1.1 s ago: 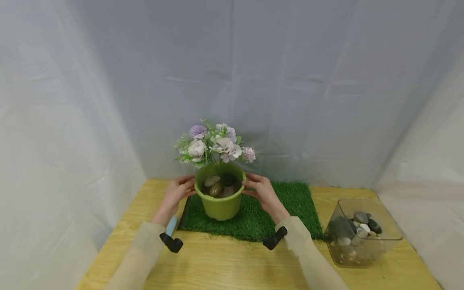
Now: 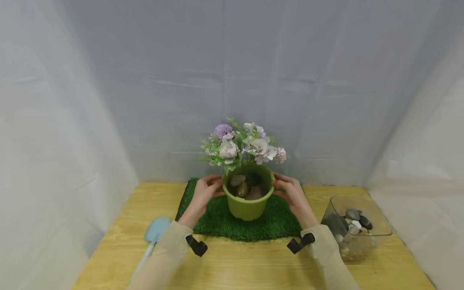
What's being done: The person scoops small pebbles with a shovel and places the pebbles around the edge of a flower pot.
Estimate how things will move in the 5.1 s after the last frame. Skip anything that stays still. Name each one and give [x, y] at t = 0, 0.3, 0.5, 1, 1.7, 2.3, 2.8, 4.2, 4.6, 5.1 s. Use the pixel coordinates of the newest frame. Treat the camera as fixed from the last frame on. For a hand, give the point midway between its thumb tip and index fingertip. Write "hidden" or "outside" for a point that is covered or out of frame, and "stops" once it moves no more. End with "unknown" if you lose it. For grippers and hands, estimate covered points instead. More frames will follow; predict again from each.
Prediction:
clear container of pebbles: [352, 230] [352, 230] [352, 230] [352, 230] [352, 230] [352, 230] [352, 230] [357, 226] [358, 227] [362, 238]
rounded gray pebble: [352, 214] [352, 214] [352, 214] [352, 214] [352, 214] [352, 214] [352, 214] [358, 208] [359, 209] [362, 219]
left hand: [218, 177] [217, 177] [217, 178] [217, 179] [213, 189] [234, 191] [262, 186] [331, 203] [331, 206] [334, 216]
right hand: [266, 176] [265, 175] [265, 176] [265, 177] [271, 193] [293, 188] [364, 176] [356, 193] [357, 196] [362, 207]

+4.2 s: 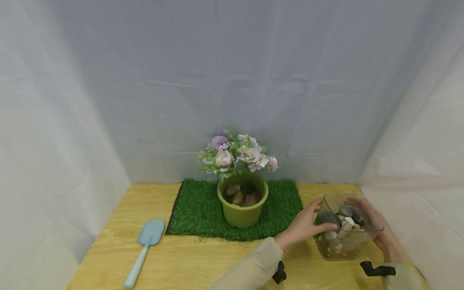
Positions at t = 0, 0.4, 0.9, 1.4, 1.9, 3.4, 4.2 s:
clear container of pebbles: [345, 228] [346, 229] [351, 239] [350, 241] [330, 241] [288, 241] [265, 243]
rounded gray pebble: [346, 211] [347, 212] [350, 222] [349, 223] [331, 223] [291, 224] [269, 226]
left hand: [320, 207] [321, 210] [324, 219] [322, 220] [303, 222] [257, 222] [236, 224]
right hand: [344, 198] [346, 201] [351, 211] [356, 218] [339, 220] [302, 224] [279, 228]

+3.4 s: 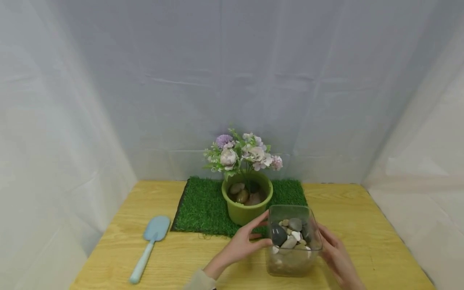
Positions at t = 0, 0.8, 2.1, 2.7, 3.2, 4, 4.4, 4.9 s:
clear container of pebbles: [291, 241] [269, 242] [247, 243] stops
rounded gray pebble: [295, 224] [273, 225] [254, 225] stops
left hand: [261, 221] [239, 222] [219, 223] [219, 223] [206, 216] [143, 237] [149, 251] [141, 249]
right hand: [306, 224] [283, 228] [264, 227] [264, 220] [262, 227] [261, 231] stops

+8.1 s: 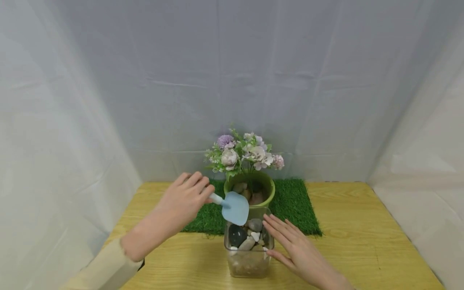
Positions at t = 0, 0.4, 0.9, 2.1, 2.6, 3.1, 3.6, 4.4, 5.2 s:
light blue shovel: [223, 201] [226, 210] [228, 213] [236, 218] [237, 219] [238, 219] [237, 219] [226, 216] [217, 202]
rounded gray pebble: [255, 225] [255, 225] [255, 225] [257, 220] [260, 221] [260, 221] [260, 222] [252, 216] [243, 199]
left hand: [207, 194] [212, 202] [213, 205] [215, 211] [218, 211] [218, 210] [220, 212] [208, 211] [199, 198]

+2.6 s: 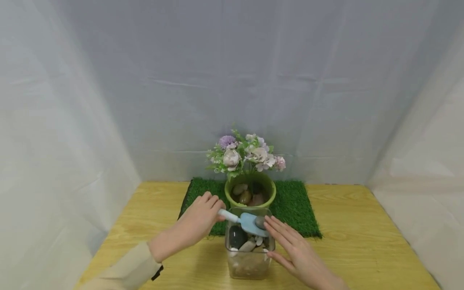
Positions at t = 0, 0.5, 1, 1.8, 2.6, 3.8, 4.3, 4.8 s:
light blue shovel: [239, 220] [239, 220] [239, 220] [227, 217] [219, 203] [241, 190] [236, 190] [222, 192]
rounded gray pebble: [261, 222] [261, 222] [262, 223] [254, 217] [245, 200] [263, 196] stops
left hand: [219, 211] [219, 211] [221, 213] [209, 211] [200, 198] [224, 185] [220, 183] [202, 188]

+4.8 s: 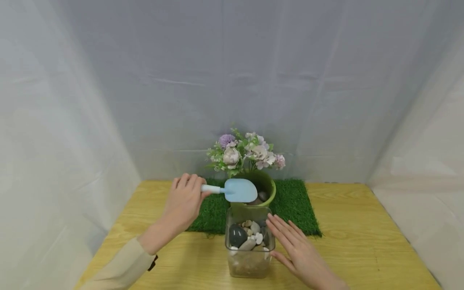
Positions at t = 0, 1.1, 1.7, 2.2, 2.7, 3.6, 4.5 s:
light blue shovel: [223, 190] [237, 215] [250, 215] [245, 217] [248, 217] [251, 218] [238, 219]
left hand: [203, 186] [223, 204] [242, 206] [235, 209] [239, 209] [239, 214] [224, 212]

